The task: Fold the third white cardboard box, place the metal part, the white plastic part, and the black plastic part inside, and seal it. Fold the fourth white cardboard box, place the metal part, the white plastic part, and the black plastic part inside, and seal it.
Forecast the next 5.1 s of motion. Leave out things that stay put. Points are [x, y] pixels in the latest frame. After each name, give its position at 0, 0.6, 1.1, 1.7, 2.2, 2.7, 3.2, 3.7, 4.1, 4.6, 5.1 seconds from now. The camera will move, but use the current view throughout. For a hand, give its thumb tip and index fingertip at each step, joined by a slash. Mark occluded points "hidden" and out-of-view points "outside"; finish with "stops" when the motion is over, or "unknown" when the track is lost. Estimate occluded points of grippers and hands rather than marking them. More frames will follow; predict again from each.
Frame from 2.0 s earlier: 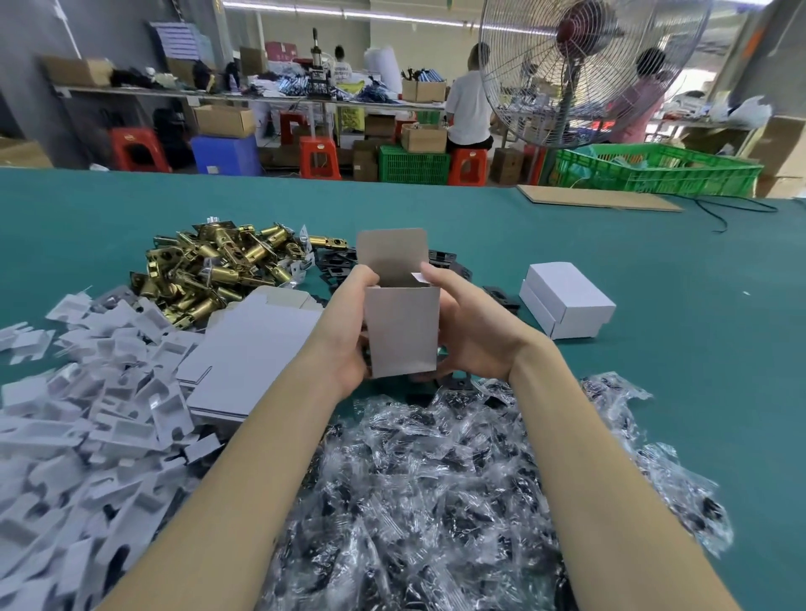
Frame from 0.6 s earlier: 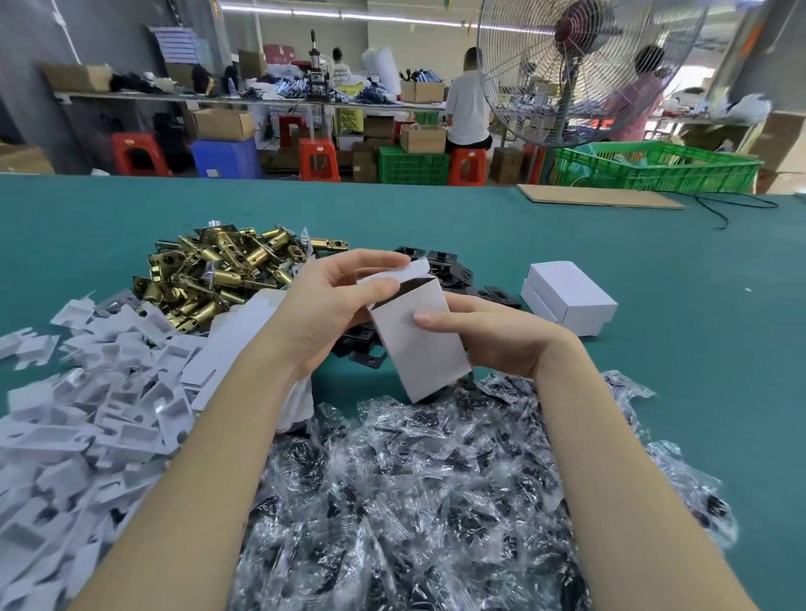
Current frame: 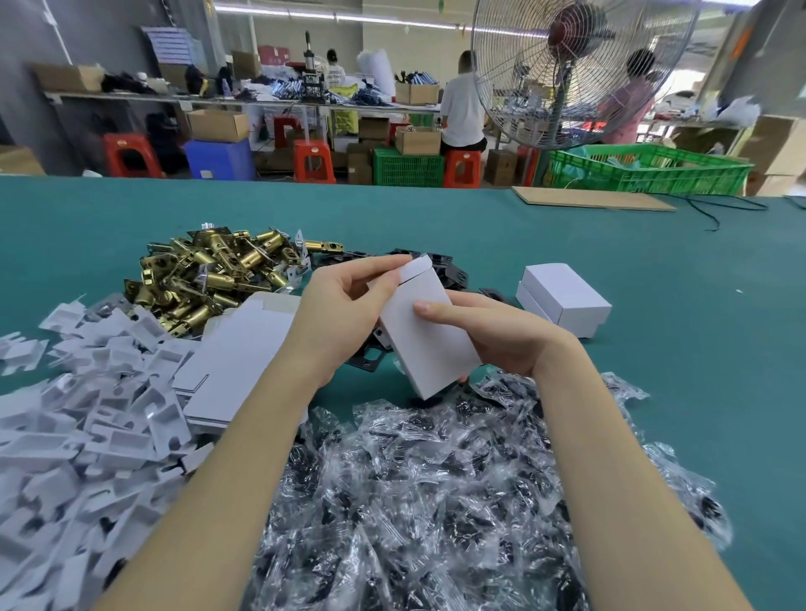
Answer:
white cardboard box: [426, 330] [431, 325] [439, 304] [442, 309] [425, 302] [443, 283] [568, 280] stops
white cardboard box: [242, 353] [242, 353] [242, 353] [242, 353] [242, 353] [242, 353] [242, 353] [242, 353] [242, 353] [242, 353] [226, 366]
left hand: [392, 273]/[410, 259] [373, 278]/[407, 270] [408, 274]/[406, 241] [464, 370]/[427, 285] [448, 347]/[404, 282] [440, 353]/[407, 308] [437, 366]/[425, 357] [436, 364]/[426, 359] [436, 364]/[426, 359] [435, 364]/[425, 349] [383, 303]/[367, 290]
right hand: [411, 305]/[398, 313] [416, 291]/[414, 317] [427, 264]/[421, 287] [447, 270]/[440, 274] [412, 294]/[422, 269] [435, 299]/[462, 269] [554, 290]/[613, 266] [558, 298]/[620, 272] [555, 297]/[626, 277] [400, 304]/[407, 310] [407, 322]/[401, 320]

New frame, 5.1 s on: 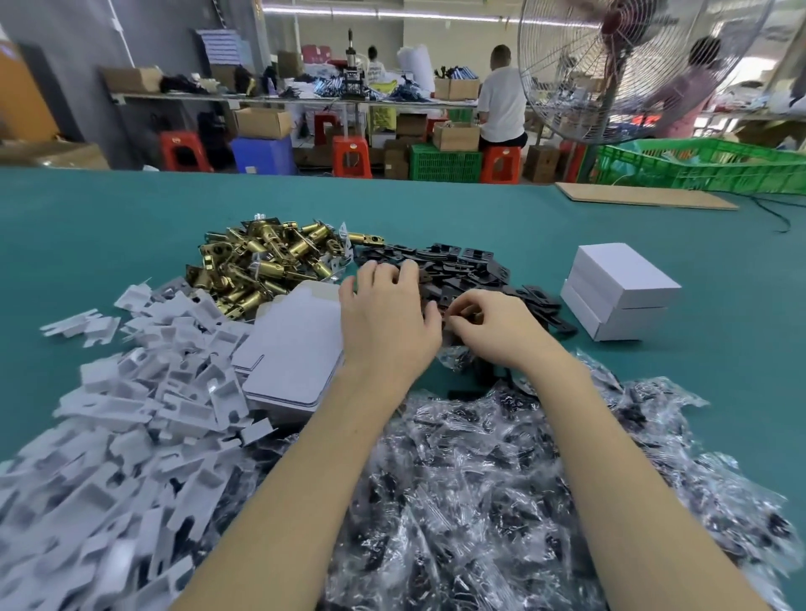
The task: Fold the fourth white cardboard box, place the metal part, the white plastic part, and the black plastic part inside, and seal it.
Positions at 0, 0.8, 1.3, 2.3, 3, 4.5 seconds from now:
white cardboard box: [300, 343] [424, 301] [439, 285] [466, 272] [462, 287] [457, 268]
left hand: [429, 295]/[414, 281] [474, 289]/[449, 246] [497, 303]/[399, 235] [499, 299]/[447, 245] [497, 290]/[459, 252] [432, 298]/[434, 254]
right hand: [451, 315]/[445, 314] [456, 272]/[459, 259] [453, 263]/[449, 235] [441, 251]/[465, 237] [463, 255]/[488, 223] [470, 264]/[497, 187]

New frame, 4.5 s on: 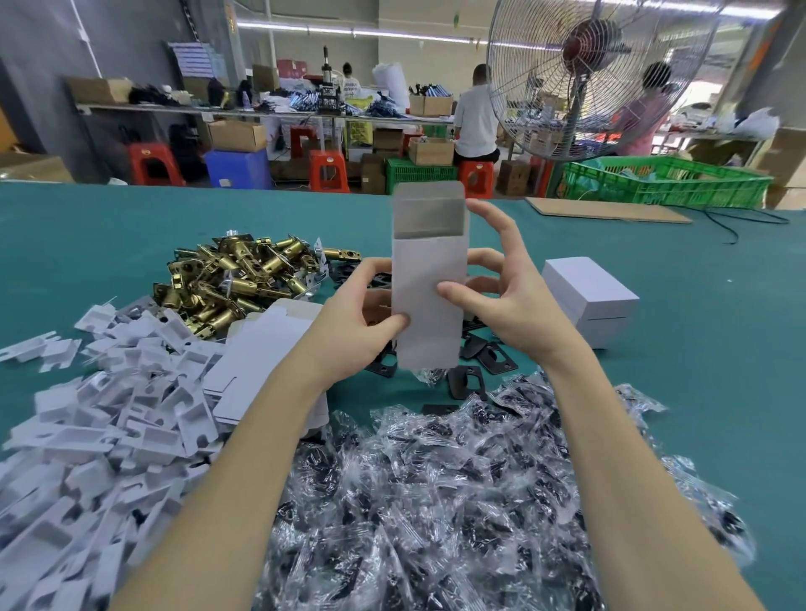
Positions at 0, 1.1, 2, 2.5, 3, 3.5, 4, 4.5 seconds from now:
white cardboard box: [428, 285] [421, 312] [421, 317] [448, 313] [460, 314] [464, 314] [461, 328] [421, 297]
left hand: [405, 314]/[406, 271] [387, 255]/[391, 245] [396, 254]/[400, 244] [398, 260]/[410, 248] [398, 265]/[427, 249] [406, 271]/[433, 253] [417, 277]/[424, 275] [392, 297]/[412, 293]
right hand: [441, 281]/[464, 207] [433, 291]/[433, 256] [425, 284]/[426, 243] [438, 258]/[440, 246] [454, 257]/[454, 249] [454, 256]/[456, 253] [444, 263]/[436, 257] [444, 316]/[428, 282]

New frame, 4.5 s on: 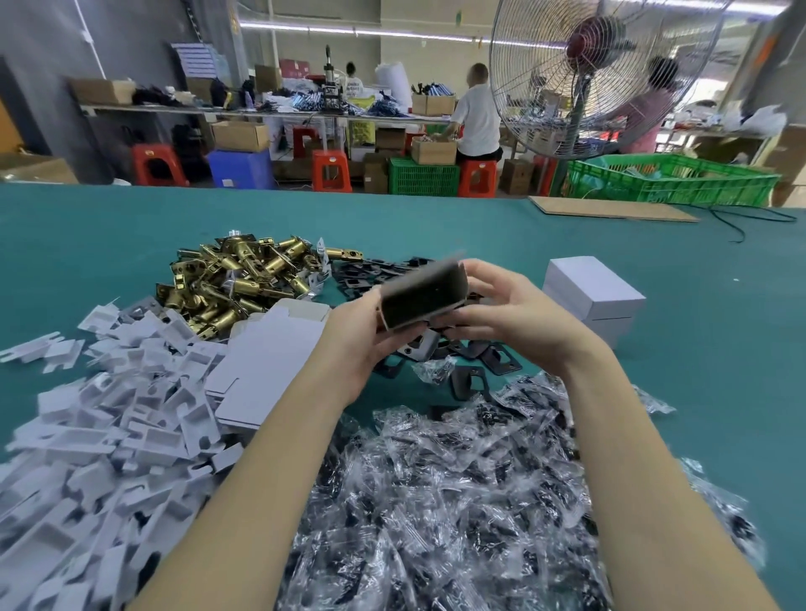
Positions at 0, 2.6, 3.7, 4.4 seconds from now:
white cardboard box: [423, 297] [436, 327] [439, 328] [458, 334]
brass door latch: hidden [328, 239] [438, 217] [472, 288]
left hand: [394, 297]/[414, 293] [438, 330]/[430, 324] [447, 341]/[436, 325] [459, 360]/[449, 325]
right hand: [446, 316]/[431, 282] [346, 209]/[347, 229] [462, 174]/[450, 176] [469, 275]/[450, 279]

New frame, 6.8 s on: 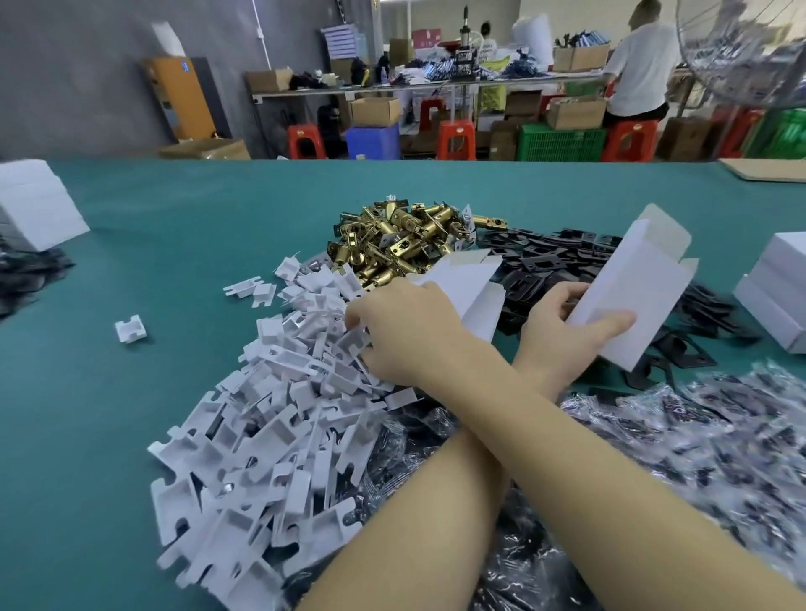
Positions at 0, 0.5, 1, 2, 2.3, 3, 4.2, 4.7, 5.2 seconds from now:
white cardboard box: hidden hidden [623, 309] [625, 303] [624, 307] [586, 293] [640, 309] [647, 313] [655, 316]
white plastic insert: hidden [370, 308] [577, 236] [647, 264] hidden hidden hidden hidden hidden
black strike plate: hidden hidden hidden [660, 368] [660, 368] [648, 367] [716, 220] [694, 231] hidden
right hand: [368, 336]/[351, 322] [369, 291]/[347, 288] [595, 222]/[601, 217] [664, 241]/[636, 244] [664, 253]/[610, 265] [649, 367]/[662, 377] [721, 220]/[682, 220] [704, 224]/[685, 212] [696, 253]/[660, 264]

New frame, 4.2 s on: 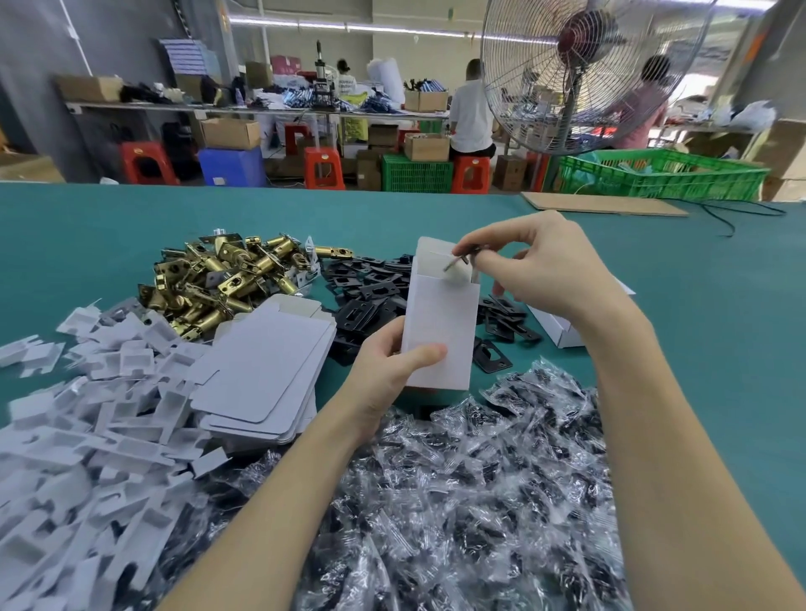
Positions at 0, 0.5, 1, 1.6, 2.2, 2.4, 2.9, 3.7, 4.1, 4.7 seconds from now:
white cardboard box: [441, 330] [446, 334] [451, 336] [449, 335] [438, 333] [414, 313] [439, 330] [437, 324] [411, 317] [418, 321]
brass door latch: hidden hidden hidden hidden hidden hidden [458, 323] [457, 313] [446, 311] [432, 309]
left hand: [444, 350]/[442, 324] [448, 353]/[446, 325] [452, 355]/[446, 327] [452, 355]/[446, 325] [444, 361]/[431, 323] [433, 334]/[416, 300] [448, 363]/[438, 323] [450, 339]/[439, 294] [433, 346]/[417, 311] [431, 354]/[419, 325]
right hand: [482, 253]/[452, 255] [474, 256]/[459, 246] [471, 279]/[446, 291] [461, 313]/[456, 314] [470, 265]/[444, 266] [462, 250]/[458, 241] [457, 344]/[437, 310] [476, 289]/[432, 303] [450, 367]/[431, 339] [476, 350]/[475, 356]

